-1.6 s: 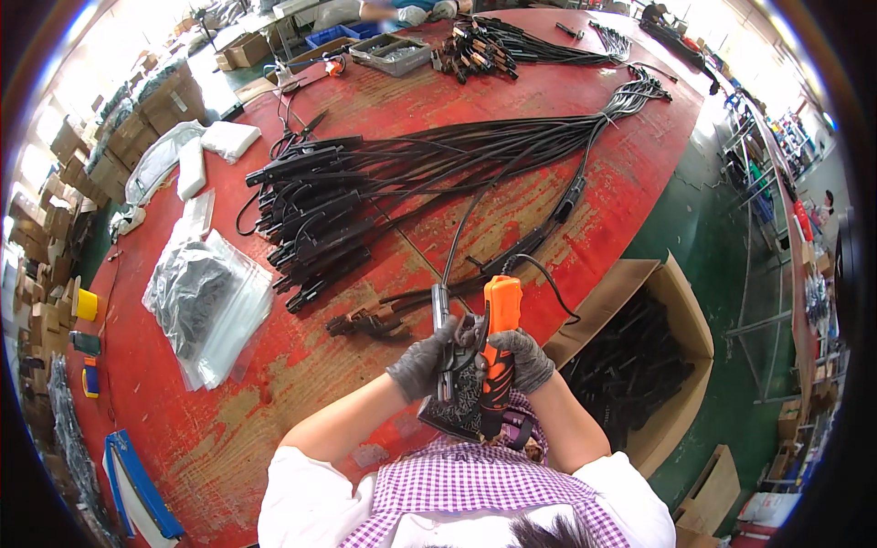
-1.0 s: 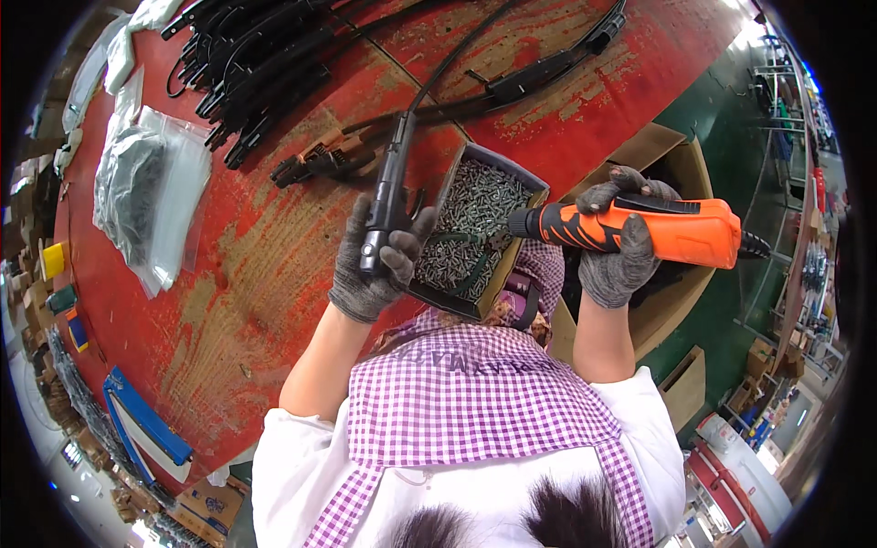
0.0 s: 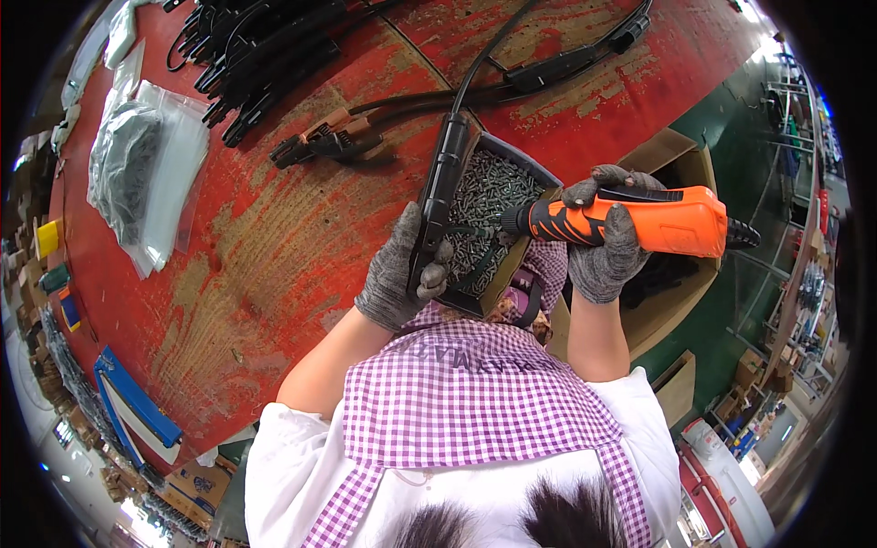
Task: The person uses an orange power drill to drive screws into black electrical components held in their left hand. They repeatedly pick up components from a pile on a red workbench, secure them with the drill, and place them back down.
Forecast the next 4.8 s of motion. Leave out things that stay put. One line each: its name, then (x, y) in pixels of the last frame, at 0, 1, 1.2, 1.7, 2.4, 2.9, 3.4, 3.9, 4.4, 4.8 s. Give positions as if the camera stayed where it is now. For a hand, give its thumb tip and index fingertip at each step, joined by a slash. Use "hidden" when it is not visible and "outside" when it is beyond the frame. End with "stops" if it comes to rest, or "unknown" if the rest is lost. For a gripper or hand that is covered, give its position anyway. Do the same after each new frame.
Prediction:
orange power drill: (626, 222) (603, 232) (602, 230) (607, 238) (603, 237) (586, 236) (568, 254) (669, 274) (665, 249) (646, 220)
black electrode holder with cable: (438, 199) (437, 200) (438, 200) (433, 198) (438, 197) (447, 201) (448, 201) (437, 191) outside hidden
black electrode holder with cable: (332, 136) (332, 136) (332, 136) (332, 136) (332, 136) (332, 136) (332, 136) (332, 136) (332, 136) (349, 138)
left hand: (407, 208)/(442, 218) (409, 205)/(442, 221) (417, 209)/(441, 218) (429, 219)/(438, 218) (421, 209)/(442, 217) (432, 212)/(446, 219) (430, 211)/(445, 217) (430, 219)/(428, 199) (291, 11)/outside (330, 157)/(335, 123)
right hand: (614, 214)/(635, 177) (671, 237)/(668, 174) (668, 236)/(668, 172) (677, 252)/(676, 182) (671, 249)/(675, 179) (601, 259)/(618, 150) (559, 292)/(588, 188) (683, 308)/(692, 232) (667, 255)/(666, 211) (633, 228)/(632, 192)

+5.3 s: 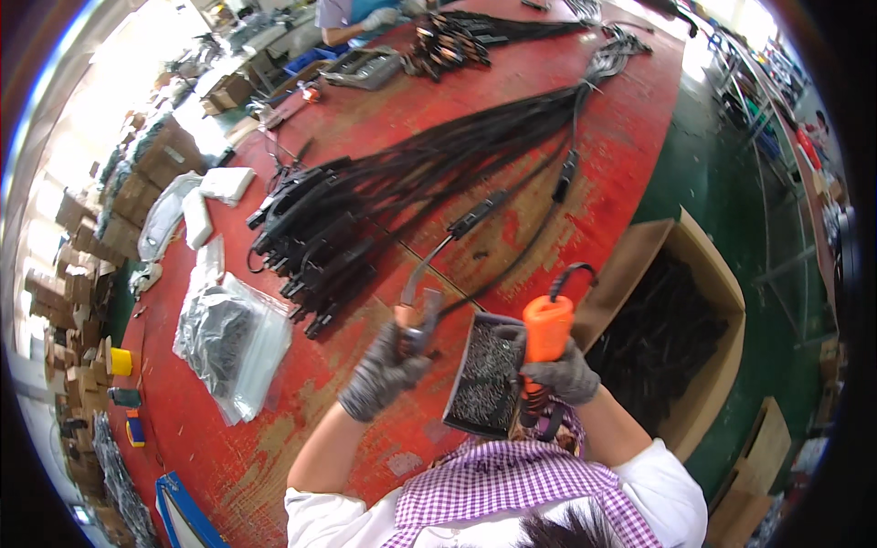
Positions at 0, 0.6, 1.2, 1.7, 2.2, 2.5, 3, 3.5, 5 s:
orange power drill: (544, 345) (522, 373) (510, 320) (511, 334) (504, 336) (502, 332) (504, 329) (569, 334) (525, 346)
black electrode holder with cable: (408, 326) (485, 399) (441, 321) (452, 334) (448, 338) (440, 342) (441, 347) (411, 348) (441, 363)
left hand: (421, 355)/(416, 327) (501, 259)/(483, 233) (436, 281)/(448, 301) (455, 286)/(468, 309) (451, 276)/(465, 302) (441, 307)/(464, 323) (434, 333)/(467, 333) (400, 355)/(432, 342) (433, 374)/(460, 375)
right hand: (526, 374)/(518, 345) (518, 413)/(504, 376) (503, 332)/(490, 324) (501, 347)/(494, 335) (491, 353)/(485, 339) (494, 339)/(485, 327) (498, 322)/(488, 317) (572, 324)/(580, 292) (558, 328)/(545, 292)

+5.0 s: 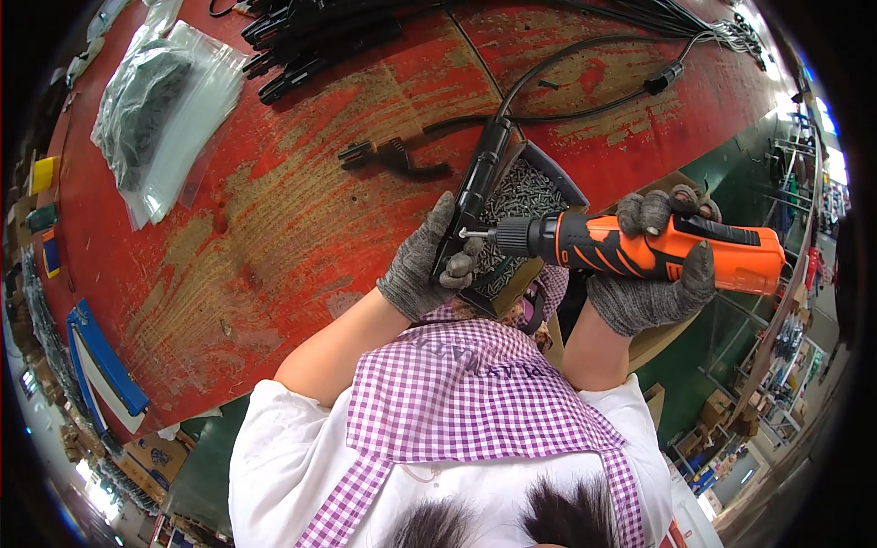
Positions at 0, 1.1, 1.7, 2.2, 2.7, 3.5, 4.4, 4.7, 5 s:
orange power drill: (644, 247) (660, 257) (669, 243) (699, 286) (672, 262) (611, 255) (611, 252) (606, 255) (610, 289)
black electrode holder with cable: (384, 155) (384, 155) (384, 155) (384, 155) (410, 139) (588, 256) (576, 260) (561, 267) (582, 298)
left hand: (440, 199)/(477, 214) (463, 210)/(473, 212) (467, 212)/(474, 220) outside (402, 130)/(387, 114) (543, 211)/(550, 204) (605, 38)/(600, 21) (583, 44)/(573, 26) (609, 34)/(614, 40)
right hand: (707, 262)/(710, 207) (637, 289)/(664, 206) (645, 252)/(664, 200) (706, 292)/(711, 254) (663, 270)/(666, 231) (590, 289)/(583, 248) (598, 300)/(588, 238) (592, 305)/(582, 231) (586, 334)/(589, 269)

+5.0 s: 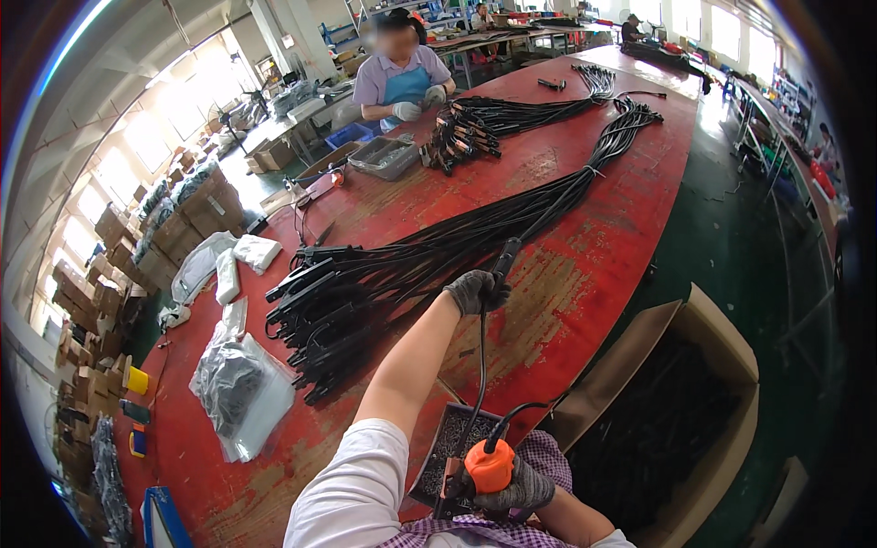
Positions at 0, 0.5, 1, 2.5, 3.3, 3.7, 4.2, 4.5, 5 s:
orange power drill: (489, 470) (489, 461) (453, 430) (490, 429) (444, 433) (434, 439) (387, 440) (424, 429) (425, 431)
black electrode holder with cable: (451, 479) (435, 465) (398, 428) (424, 440) (425, 438) stops
left hand: (492, 282)/(500, 282) (461, 310)/(467, 322) (388, 417)/(414, 422) (403, 445)/(426, 450) (408, 444)/(424, 451) (411, 446)/(425, 452) stops
right hand: (478, 502)/(464, 463) (468, 490)/(460, 456) (444, 441)/(445, 429) (514, 421)/(527, 391) (465, 424)/(475, 392) (448, 433)/(463, 395) (396, 450)/(401, 416) (434, 425)/(449, 388) (442, 424)/(456, 386)

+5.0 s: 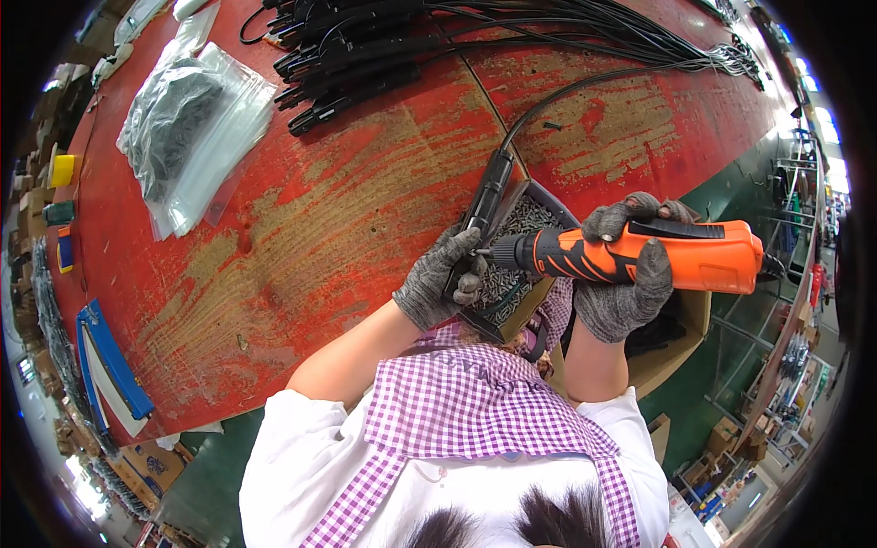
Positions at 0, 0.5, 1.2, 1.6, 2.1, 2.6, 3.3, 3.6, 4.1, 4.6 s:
orange power drill: (633, 255) (629, 258) (621, 264) (650, 233) (726, 326) (642, 327) (569, 337) (569, 337) hidden hidden
black electrode holder with cable: (481, 219) (481, 220) (485, 223) (475, 214) (364, 91) (404, 133) stops
small box of screws: (515, 263) (515, 263) (515, 263) (515, 263) (515, 263) (503, 254) (488, 231) (498, 241) (311, 112) (236, 2)
left hand: (469, 231)/(477, 240) (461, 226)/(478, 238) (464, 229)/(486, 240) (466, 227)/(482, 242) (372, 84)/(354, 37) (423, 274)/(426, 253) (419, 256)/(404, 223) (441, 265)/(441, 254) (241, 199)/(258, 183) (211, 20)/(215, 21)
right hand: (654, 253)/(673, 203) (641, 266)/(661, 214) (585, 296)/(609, 227) (598, 249)/(615, 195) (719, 338)/(718, 293) (623, 329)/(630, 317) (579, 335)/(584, 334) (625, 270)/(628, 265) (492, 271)/(502, 248) (464, 276)/(466, 256)

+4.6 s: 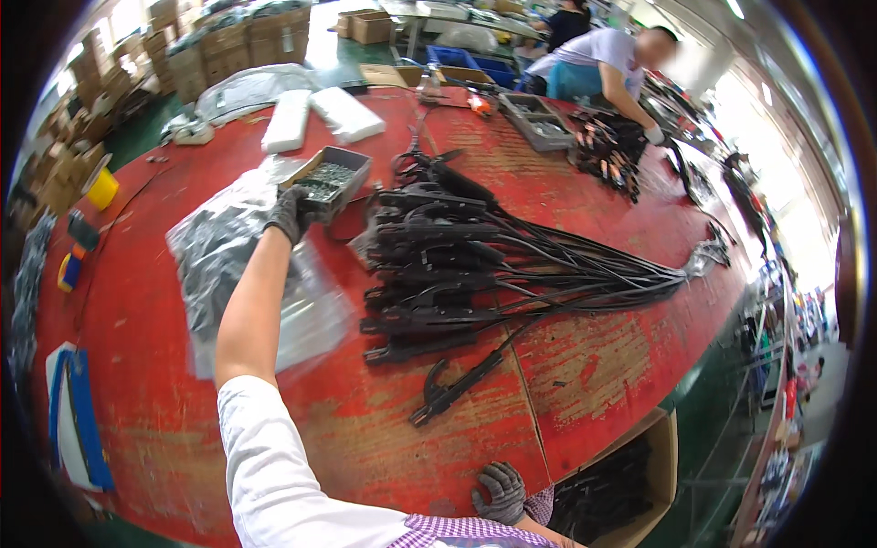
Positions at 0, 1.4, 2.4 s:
small box of screws: (326, 182) (346, 160) (346, 160)
stack of clear plastic bags: (254, 281) (247, 291) (206, 288)
left hand: (301, 189)/(302, 191) (332, 287)/(324, 282) (255, 265)/(255, 245)

